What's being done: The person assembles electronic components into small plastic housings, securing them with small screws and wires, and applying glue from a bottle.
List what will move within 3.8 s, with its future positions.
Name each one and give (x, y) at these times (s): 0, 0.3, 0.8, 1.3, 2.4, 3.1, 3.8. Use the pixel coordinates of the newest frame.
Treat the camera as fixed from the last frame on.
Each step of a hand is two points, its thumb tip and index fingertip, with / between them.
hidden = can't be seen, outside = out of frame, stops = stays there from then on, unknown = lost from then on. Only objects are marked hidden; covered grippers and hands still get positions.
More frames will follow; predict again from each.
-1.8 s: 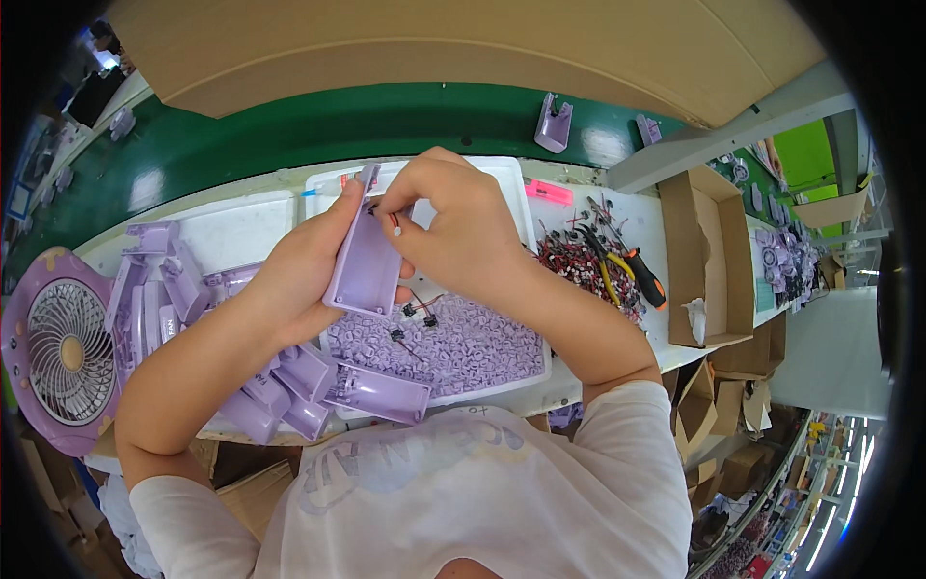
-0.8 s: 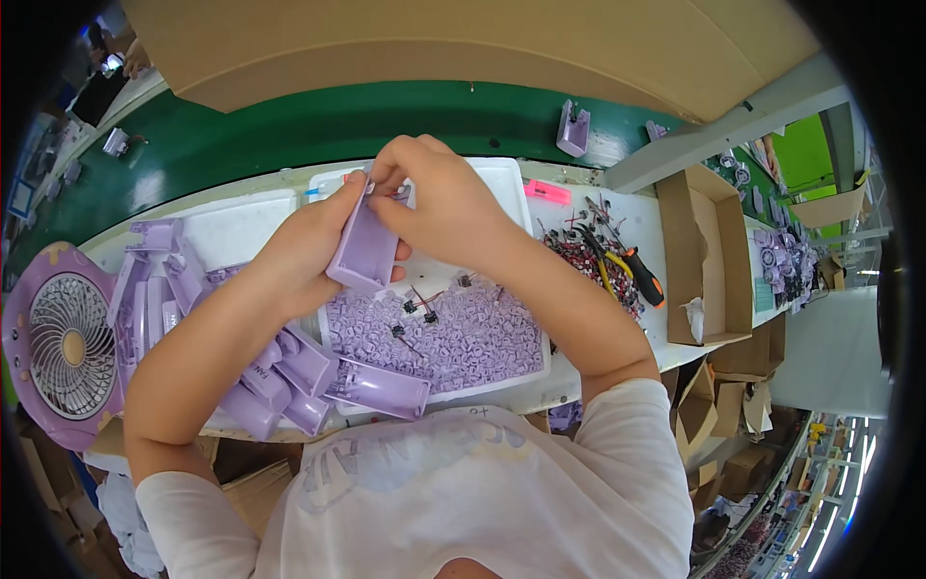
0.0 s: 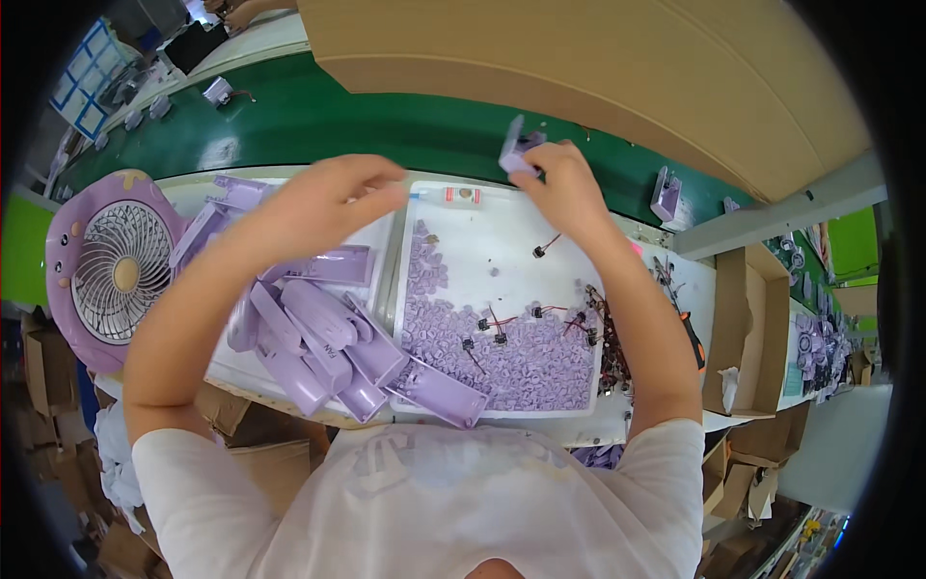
purple plastic housing: (519, 151) (557, 149) (695, 205) stops
purple plastic housing: (321, 265) (337, 259) (334, 217) (410, 243) (434, 258) (438, 259) (451, 247)
small black component with wires: (501, 337) (501, 337) (501, 337) (490, 329) (486, 226) (468, 229) (477, 221)
left hand: (399, 202)/(398, 181) (318, 291)/(340, 247) (297, 247)/(306, 221) (365, 241)/(376, 231) (431, 197)/(460, 211) (442, 199)/(474, 216) (461, 190)/(485, 206)
right hand: (521, 182)/(526, 171) (541, 168)/(546, 155) (505, 313)/(517, 303) (498, 339)/(511, 329) (490, 230)/(484, 217) (476, 243)/(482, 234) (479, 229)/(484, 221)

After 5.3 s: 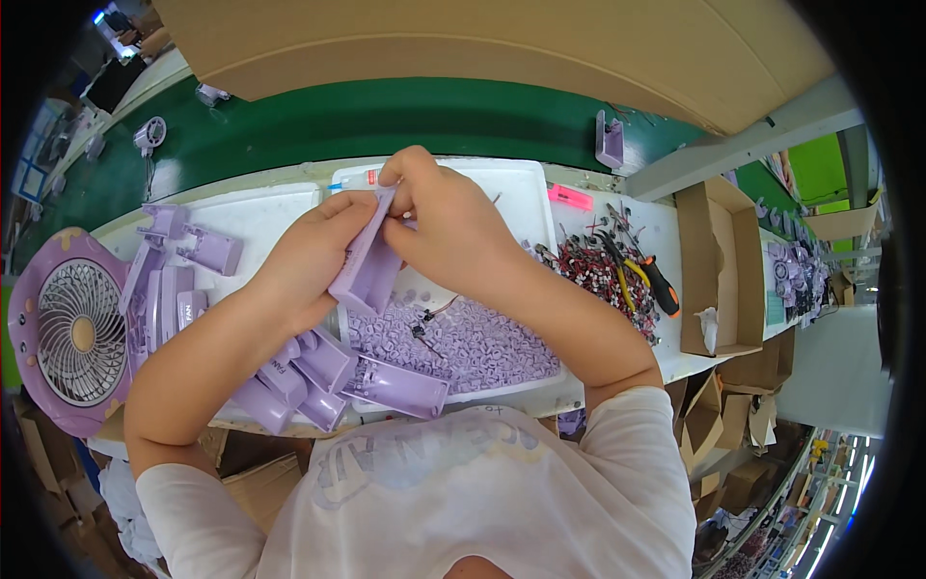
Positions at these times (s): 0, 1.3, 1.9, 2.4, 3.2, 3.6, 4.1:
purple plastic housing: (369, 258) (346, 221) (489, 110) (551, 124) stops
purple plastic housing: (211, 249) (211, 249) (211, 249) (208, 237) (358, 244) (374, 258) (380, 273)
small black component with wires: hidden (485, 282) (485, 282) (485, 282) (456, 258) (423, 225) (395, 226)
left hand: (369, 194)/(390, 202) (350, 172)/(386, 182) (178, 255)/(188, 208) (180, 256)/(193, 217) (314, 182)/(354, 170) (363, 180)/(411, 196) (365, 195)/(415, 223)
right hand: (393, 216)/(393, 183) (414, 220)/(406, 191) (492, 127)/(497, 118) (468, 194)/(472, 175) (468, 271)/(476, 263) (437, 230)/(438, 219) (415, 237)/(421, 229)

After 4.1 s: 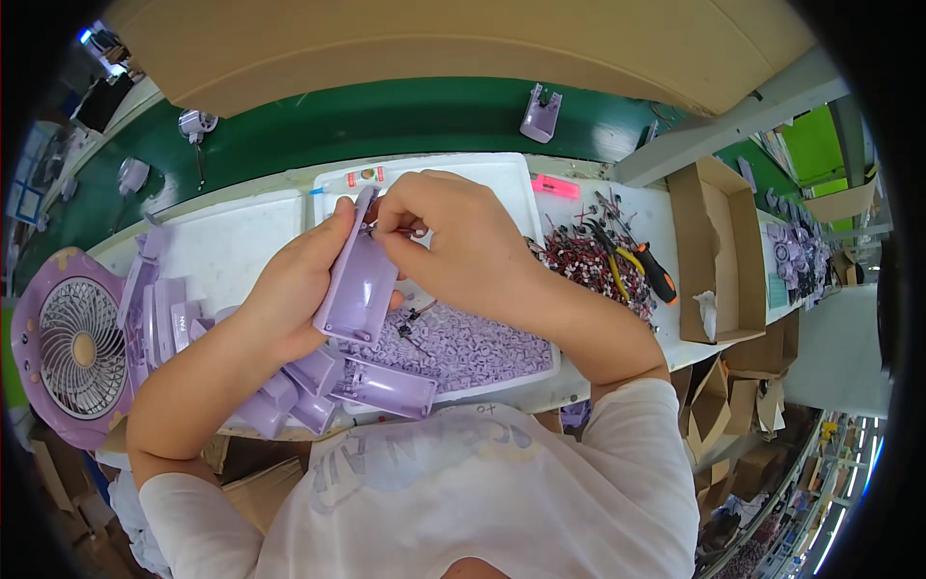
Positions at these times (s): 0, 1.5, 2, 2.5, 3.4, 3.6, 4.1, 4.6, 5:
purple plastic housing: (357, 275) (356, 287) (358, 282) (353, 281) (350, 282) (345, 281) (346, 290) (342, 288) (339, 278)
left hand: (340, 199)/(393, 223) (350, 205)/(397, 245) (353, 203)/(400, 238) (349, 201)/(394, 240) (352, 199)/(392, 230) (350, 197)/(390, 229) (360, 206)/(393, 244) (350, 209)/(387, 244) (341, 194)/(386, 223)
right hand: (390, 238)/(396, 229) (395, 248)/(399, 242) (387, 249)/(393, 244) (383, 242)/(389, 238) (378, 238)/(380, 213) (377, 241)/(375, 210) (383, 237)/(375, 217) (378, 249)/(379, 228) (374, 236)/(376, 208)

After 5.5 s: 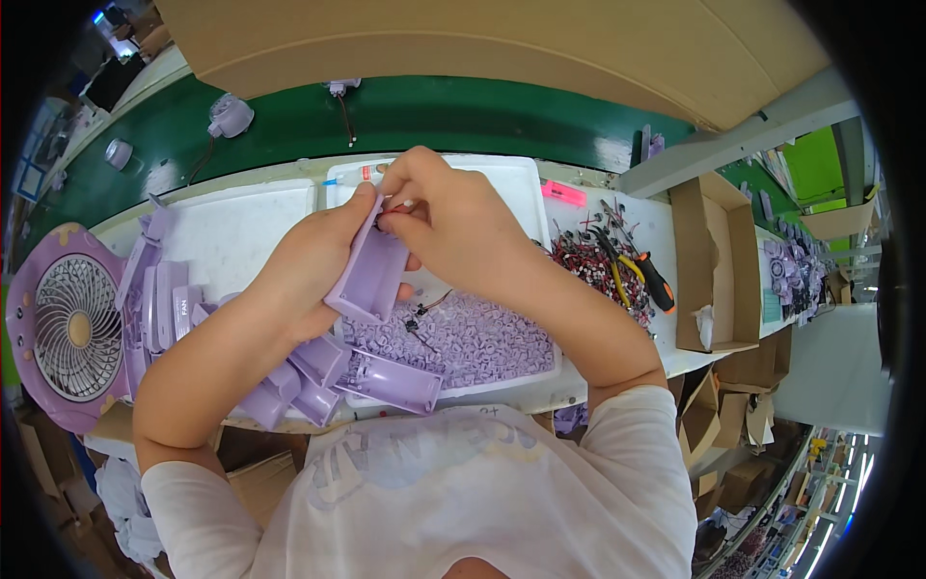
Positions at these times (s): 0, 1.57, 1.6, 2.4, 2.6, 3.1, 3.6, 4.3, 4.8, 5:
purple plastic housing: (369, 265) (515, 123) (517, 126) (565, 122) stops
purple plastic housing: (156, 223) (165, 198) (170, 195) (281, 212) (287, 206) (263, 209) stops
purple plastic housing: (391, 382) (391, 382) (391, 382) (391, 382) (391, 382) (391, 382) (403, 379) (384, 317) (368, 288) (355, 293)
small black component with wires: hidden (468, 254) (468, 254) (468, 254) (468, 254) (468, 254) (468, 254) (468, 254) (464, 255) (449, 242)
left hand: (367, 179)/(406, 214) (177, 213)/(161, 203) (179, 215)/(165, 207) (301, 209)/(269, 161) (305, 210)/(282, 167) (286, 329)/(301, 265) (345, 386)/(372, 347) (358, 325)/(388, 251) (359, 224)/(383, 238) (364, 216)/(391, 243)
right hand: (393, 217)/(392, 191) (508, 132)/(518, 120) (507, 135)/(518, 123) (473, 322)/(475, 300) (467, 320)/(470, 304) (466, 315)/(470, 300) (464, 311)/(469, 298) (464, 280)/(469, 274) (468, 271)/(477, 258) (450, 261)/(460, 251)

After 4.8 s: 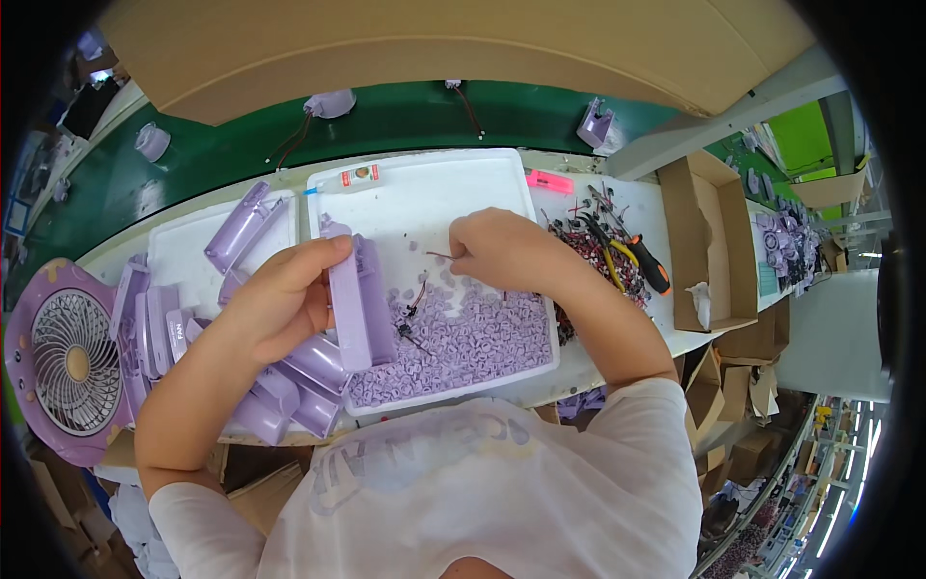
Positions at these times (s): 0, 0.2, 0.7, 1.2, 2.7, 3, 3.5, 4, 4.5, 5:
purple plastic housing: (357, 300) (345, 306) (356, 305) (368, 307) (356, 279) (345, 264) (316, 241) (320, 134) (386, 118) (485, 120)
purple plastic housing: (318, 362) (318, 362) (318, 362) (318, 362) (318, 362) (318, 362) (318, 362) (318, 362) (318, 362) (334, 318)
small black component with wires: (451, 258) (433, 249) (372, 259) (381, 257) hidden hidden hidden hidden hidden hidden
left hand: (342, 237)/(369, 247) (347, 228)/(376, 250) (353, 225)/(391, 251) (357, 226)/(393, 250) (302, 190)/(328, 201) (276, 185)/(311, 187) (280, 189)/(333, 185) (258, 230)/(263, 179) (281, 368)/(305, 317) (299, 341)/(325, 290)
right hand: (457, 271)/(465, 257) (438, 264)/(447, 253) (383, 269)/(385, 257) (387, 270)/(390, 259) (335, 247)/(328, 221) (329, 256)/(337, 235) (345, 335)/(343, 313) (376, 197)/(375, 188) (403, 156)/(401, 137) (424, 327)/(425, 315)

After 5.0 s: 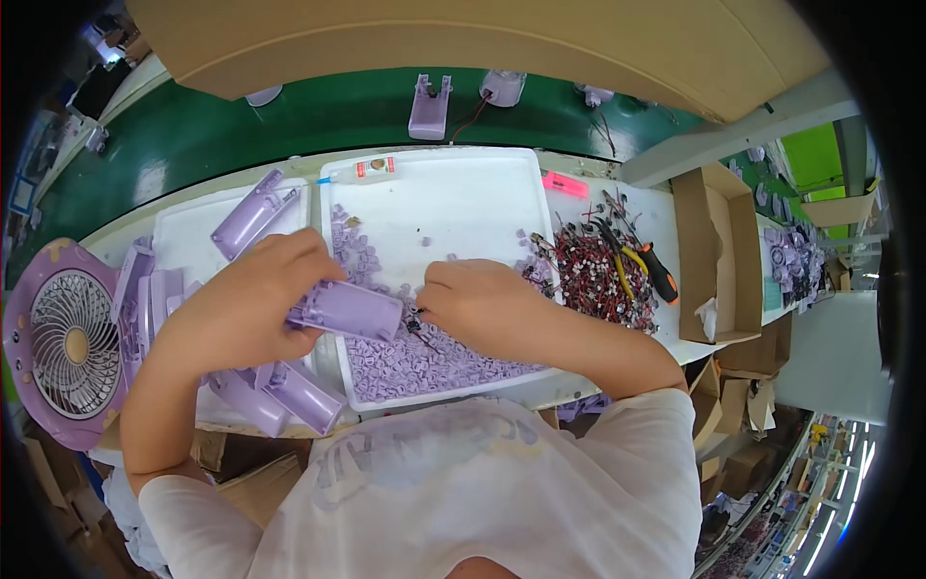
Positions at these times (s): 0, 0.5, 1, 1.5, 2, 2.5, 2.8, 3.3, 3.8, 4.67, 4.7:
purple plastic housing: (346, 310) (328, 297) (326, 289) (350, 307) (362, 309) (363, 308) (365, 310) (366, 312) (372, 312) stops
small black component with wires: (417, 310) (423, 316) (425, 312) (379, 265) (379, 264) (381, 263) (380, 264) (385, 266) (386, 266) (386, 253) (386, 253)
left hand: (306, 332)/(336, 281) (307, 296)/(329, 211) (315, 225)/(355, 242) (351, 233)/(385, 261) (364, 231)/(398, 263) (365, 232)/(398, 260) (369, 238)/(399, 263) (371, 234)/(405, 263) (374, 234)/(405, 238) (372, 224)/(410, 243) (371, 224)/(411, 243)
right hand: (433, 322)/(435, 311) (431, 323)/(429, 309) (431, 320)/(433, 313) (395, 272)/(400, 267) (396, 276)/(397, 265) (399, 275)/(402, 266) (398, 272)/(403, 265) (402, 277)/(410, 267) (403, 276)/(409, 269) (407, 258)/(406, 247) (406, 259)/(406, 249)

